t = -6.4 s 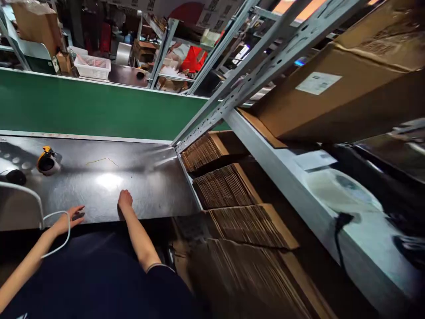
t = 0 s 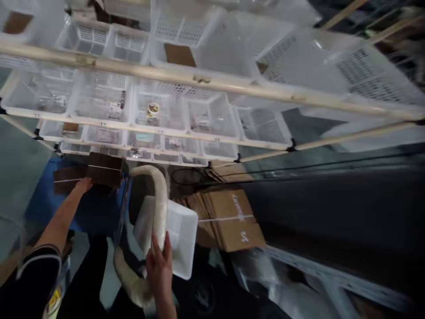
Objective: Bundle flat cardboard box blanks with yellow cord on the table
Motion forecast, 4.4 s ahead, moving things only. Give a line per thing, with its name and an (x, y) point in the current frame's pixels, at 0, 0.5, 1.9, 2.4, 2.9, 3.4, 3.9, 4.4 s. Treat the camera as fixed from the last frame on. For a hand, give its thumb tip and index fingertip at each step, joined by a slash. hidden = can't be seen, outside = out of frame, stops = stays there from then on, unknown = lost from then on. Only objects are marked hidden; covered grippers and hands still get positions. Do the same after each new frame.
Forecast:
right hand: (149, 252)/(149, 235) (155, 259)/(153, 242) unknown

